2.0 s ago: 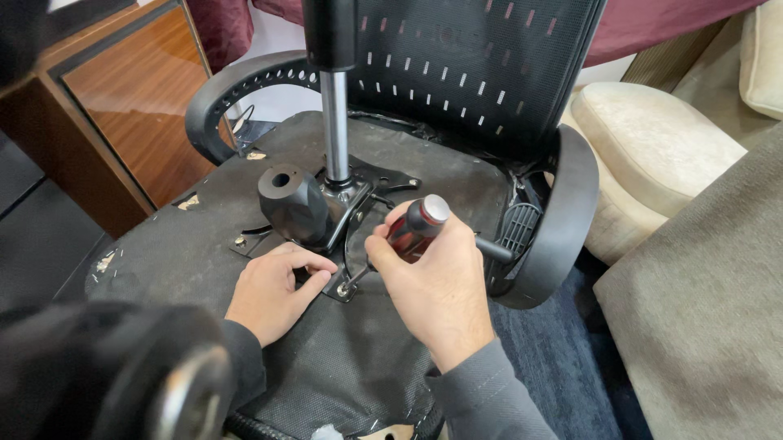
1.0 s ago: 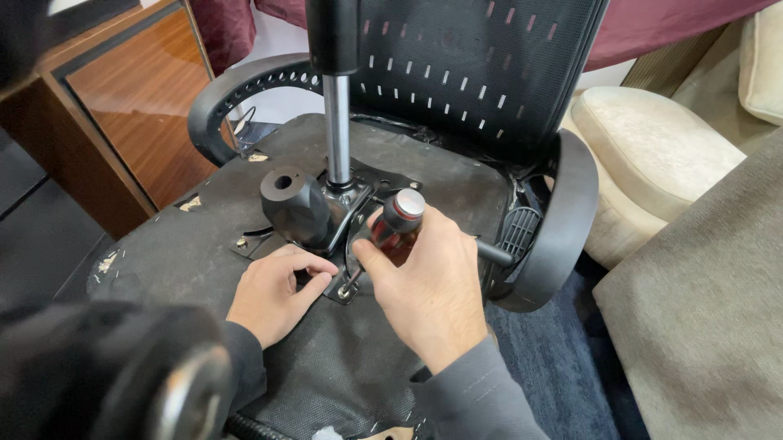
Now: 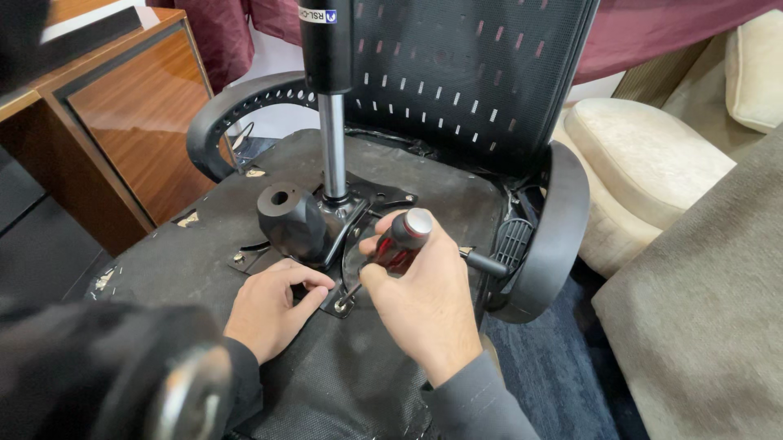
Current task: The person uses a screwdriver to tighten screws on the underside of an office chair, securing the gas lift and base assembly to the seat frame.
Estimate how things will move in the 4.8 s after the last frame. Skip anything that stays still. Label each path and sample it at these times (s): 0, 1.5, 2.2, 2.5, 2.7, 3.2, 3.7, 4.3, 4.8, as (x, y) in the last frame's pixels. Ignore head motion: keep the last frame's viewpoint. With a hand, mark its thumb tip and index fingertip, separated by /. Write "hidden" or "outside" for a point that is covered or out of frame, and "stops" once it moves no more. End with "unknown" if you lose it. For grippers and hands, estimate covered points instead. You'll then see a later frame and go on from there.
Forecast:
red and black screwdriver: (394, 251) (388, 241) (390, 248) (401, 247) (405, 252) (375, 257) (384, 247) (385, 259) (400, 251)
right hand: (369, 263)/(379, 232) (357, 252)/(374, 233) (365, 261)/(375, 240) (367, 255)/(384, 238) (379, 254)/(397, 238) (335, 258)/(358, 255) (356, 265)/(373, 245) (353, 270)/(370, 259) (376, 266)/(386, 233)

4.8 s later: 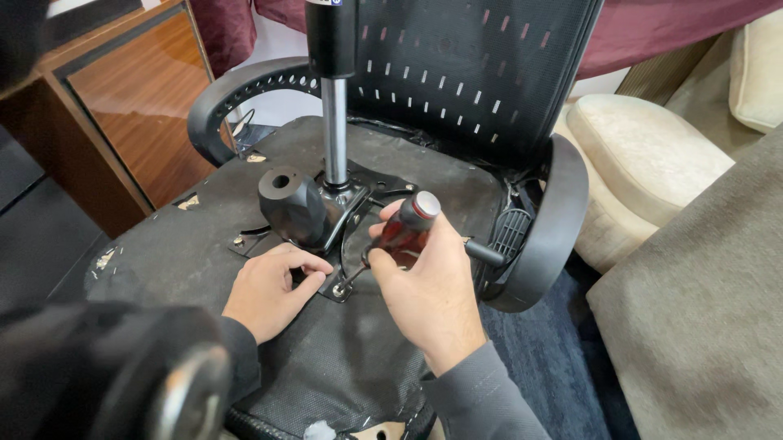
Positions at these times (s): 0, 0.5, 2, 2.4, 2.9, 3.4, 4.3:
right hand: (374, 249)/(384, 217) (358, 254)/(370, 240) (359, 243)/(373, 237) (365, 239)/(378, 233) (370, 246)/(376, 211) (359, 247)/(370, 243) (368, 263)/(374, 244)

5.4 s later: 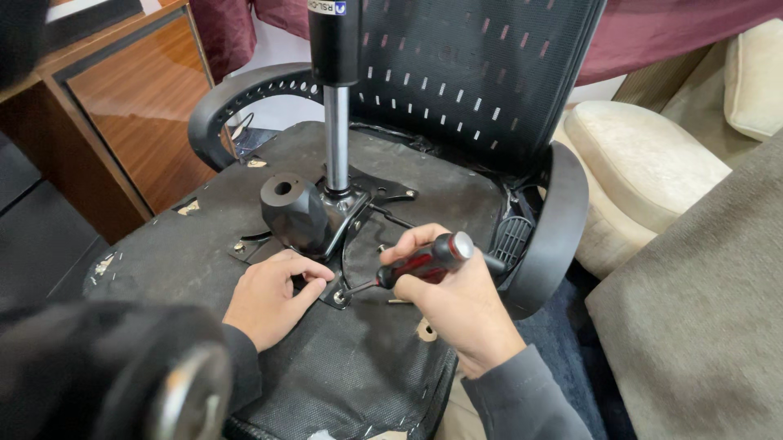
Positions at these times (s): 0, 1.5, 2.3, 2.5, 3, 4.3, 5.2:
red and black screwdriver: (415, 265) (388, 231) (392, 228) (395, 224) (370, 241) (388, 225) (375, 231)
left hand: (321, 284)/(327, 275) (333, 300)/(337, 289) (331, 302)/(335, 287) (335, 299)/(335, 287) (330, 300)/(333, 289) stops
right hand: (394, 283)/(400, 253) (360, 248)/(378, 235) (362, 239)/(382, 219) (374, 227)/(398, 201) (342, 255)/(359, 245) (355, 236)/(375, 233) (348, 248)/(364, 222)

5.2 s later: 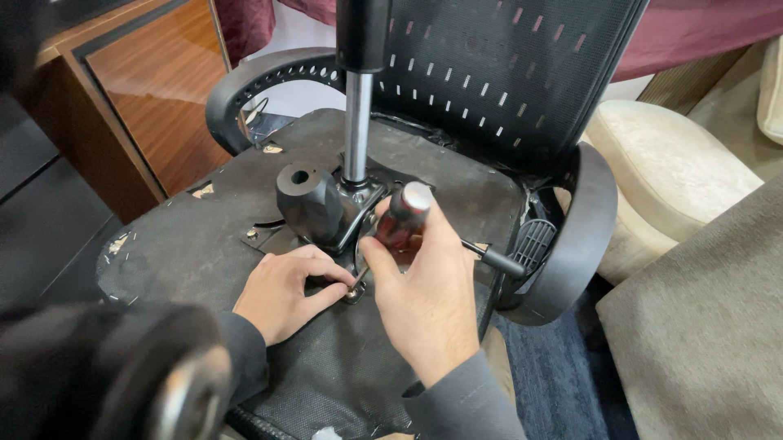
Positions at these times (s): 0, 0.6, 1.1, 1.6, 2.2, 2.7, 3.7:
red and black screwdriver: (395, 227) (414, 226) (410, 230) (395, 230) (417, 227) (419, 229) (404, 233)
right hand: (366, 243)/(384, 217) (380, 236)/(403, 222) (376, 231)/(391, 220) (368, 250)/(374, 235) (385, 223)/(401, 204) (377, 227)/(400, 242) (358, 239)/(371, 242)

